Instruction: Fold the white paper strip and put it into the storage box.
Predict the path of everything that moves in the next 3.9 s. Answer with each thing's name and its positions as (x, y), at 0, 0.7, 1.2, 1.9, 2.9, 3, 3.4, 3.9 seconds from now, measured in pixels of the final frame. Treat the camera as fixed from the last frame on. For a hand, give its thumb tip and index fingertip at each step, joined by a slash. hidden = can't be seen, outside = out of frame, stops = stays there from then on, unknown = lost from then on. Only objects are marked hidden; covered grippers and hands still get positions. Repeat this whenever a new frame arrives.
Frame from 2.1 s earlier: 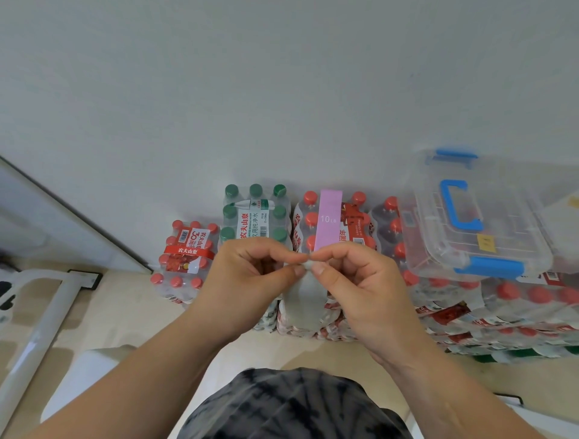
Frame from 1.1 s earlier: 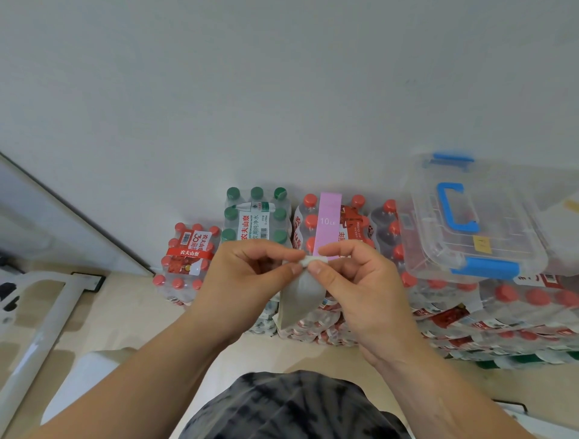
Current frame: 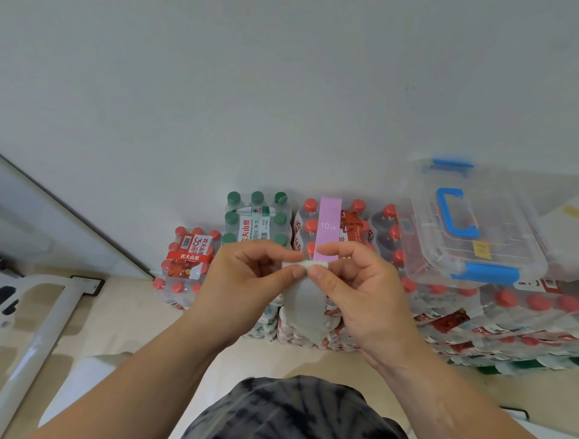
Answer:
white paper strip: (305, 299) (307, 295) (312, 289) (314, 282) (334, 263) (335, 263) (330, 264) (331, 268)
left hand: (305, 267)/(306, 258) (306, 274)/(310, 258) (312, 268)/(314, 255) (313, 268)/(317, 252) (311, 235)/(325, 224) (315, 236)/(327, 223) (321, 245)/(322, 234) (322, 255)/(324, 239)
right hand: (311, 267)/(315, 254) (317, 268)/(318, 257) (324, 265)/(324, 250) (329, 260)/(334, 261) (352, 240)/(357, 243) (351, 241)/(353, 242) (347, 243)/(353, 242) (345, 236)/(347, 233)

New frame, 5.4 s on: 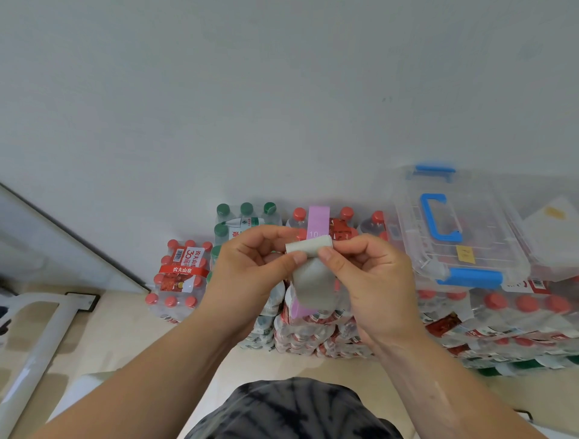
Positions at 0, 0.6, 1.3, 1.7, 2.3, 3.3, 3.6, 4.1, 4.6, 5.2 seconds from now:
white paper strip: (314, 272) (310, 273) (309, 273) (310, 267) (313, 272) (313, 266) (319, 264) (316, 255) (319, 257) (341, 259)
left hand: (303, 256)/(303, 236) (302, 259)/(303, 241) (308, 253)/(308, 239) (307, 250)/(311, 230) (308, 251)/(307, 236) (309, 244)/(309, 232) (310, 249)/(310, 233) (308, 245)/(308, 230) (311, 258)/(306, 246) (336, 260)/(334, 243)
right hand: (320, 250)/(327, 247) (319, 253)/(325, 250) (326, 249)/(332, 251) (324, 248)/(329, 225) (319, 248)/(325, 227) (326, 249)/(328, 230) (331, 244)/(333, 229) (329, 248)/(329, 222) (330, 247)/(330, 238) (362, 252)/(358, 236)

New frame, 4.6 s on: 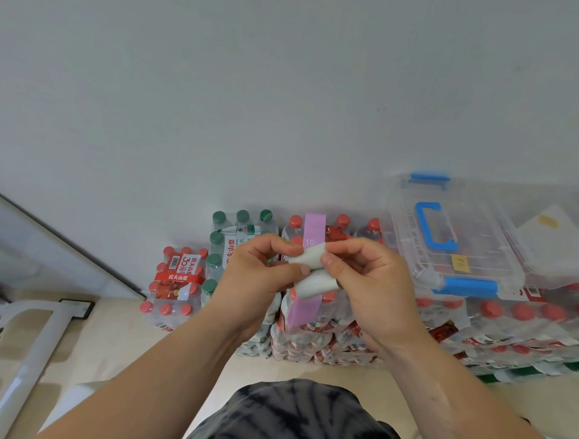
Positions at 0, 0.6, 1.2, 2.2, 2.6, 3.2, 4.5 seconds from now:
white paper strip: (314, 268) (336, 270) (401, 305) (358, 237) (403, 244) outside outside
left hand: (305, 269)/(301, 257) (330, 271)/(328, 254) (395, 296)/(389, 284) (364, 252)/(368, 223) (401, 265)/(416, 226) outside (535, 274)/(535, 264)
right hand: (325, 257)/(325, 249) (356, 263)/(352, 246) (409, 293)/(408, 277) (362, 235)/(377, 230) (411, 239)/(420, 230) outside (567, 287)/outside

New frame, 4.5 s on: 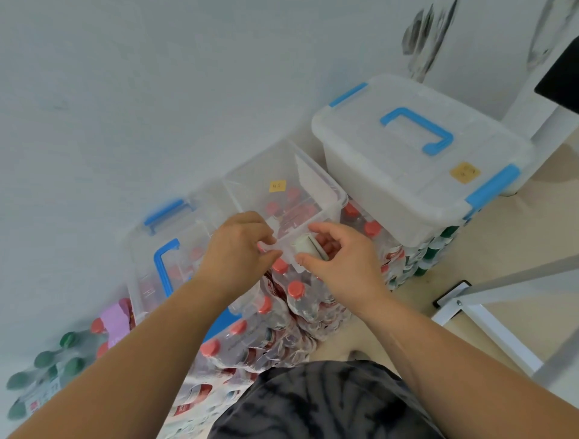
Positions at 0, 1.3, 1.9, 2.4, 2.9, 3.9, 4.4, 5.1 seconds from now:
white paper strip: (308, 248) (305, 257) (295, 258) (298, 257) (300, 255) (308, 247) (303, 246) (304, 244)
left hand: (279, 254)/(272, 245) (274, 254)/(276, 239) (276, 247)/(275, 240) (280, 244)/(280, 238) (281, 243)/(279, 236) (283, 242)/(285, 233) (275, 245)/(274, 236) (272, 226)/(281, 215)
right hand: (298, 255)/(307, 224) (293, 263)/(310, 236) (279, 259)/(301, 231) (282, 258)/(304, 228) (290, 251)/(303, 236) (297, 238)/(304, 233) stops

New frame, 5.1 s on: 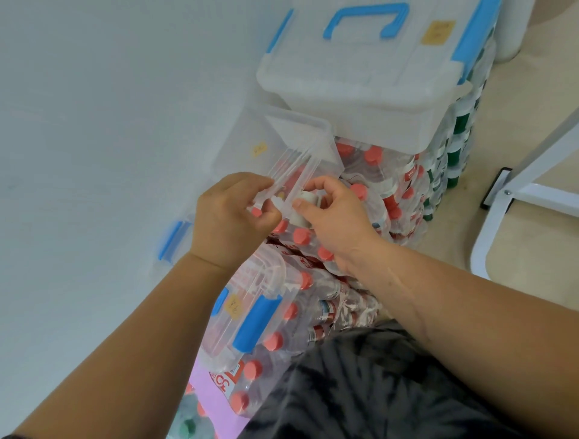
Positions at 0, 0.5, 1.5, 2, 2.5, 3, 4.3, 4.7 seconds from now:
white paper strip: (308, 201) (312, 205) (300, 226) (243, 288) (217, 180) (258, 182) (254, 189) (221, 193)
clear flat lid with yellow sticker: (260, 150) (257, 146) (204, 240) (201, 271) (206, 239) (211, 262) stops
left hand: (266, 198)/(269, 183) (253, 185)/(255, 174) (199, 307)/(198, 293) (206, 350)/(213, 337) (224, 237)/(211, 217) (251, 196)/(226, 178) (254, 201)/(226, 179) (222, 214)/(196, 201)
right hand: (297, 197)/(302, 188) (302, 210)/(292, 166) (296, 226)/(286, 178) (256, 278)/(264, 258) (231, 178)/(241, 170) (256, 185)/(268, 175) (266, 178)/(264, 181) (201, 165)/(202, 173)

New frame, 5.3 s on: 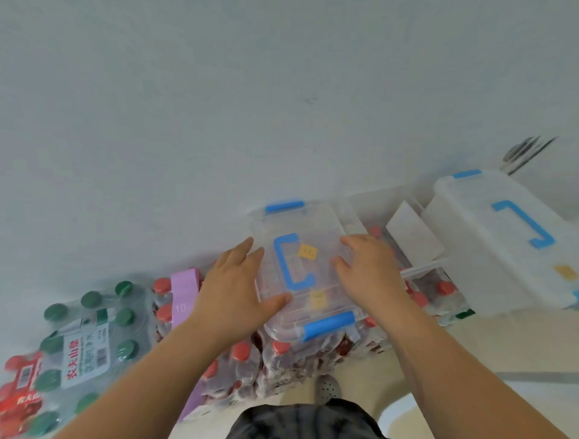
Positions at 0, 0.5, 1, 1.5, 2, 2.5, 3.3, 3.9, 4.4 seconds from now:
clear flat lid with yellow sticker: (308, 253) (311, 246) (378, 224) (390, 221) (393, 224) (385, 228) stops
left hand: (289, 293)/(259, 244) (290, 311)/(257, 237) (361, 281)/(343, 215) (388, 265)/(377, 229) (400, 262)/(382, 223) (398, 280)/(381, 224) (396, 275)/(381, 228) (392, 270)/(379, 208) (401, 269)/(385, 203)
right hand: (338, 260)/(345, 254) (363, 237)/(352, 223) (437, 221)/(420, 207) (424, 225)/(421, 223) (400, 226)/(412, 210) (412, 236)/(416, 225) (431, 231)/(420, 224) (391, 219)/(408, 195) (387, 224)/(403, 194)

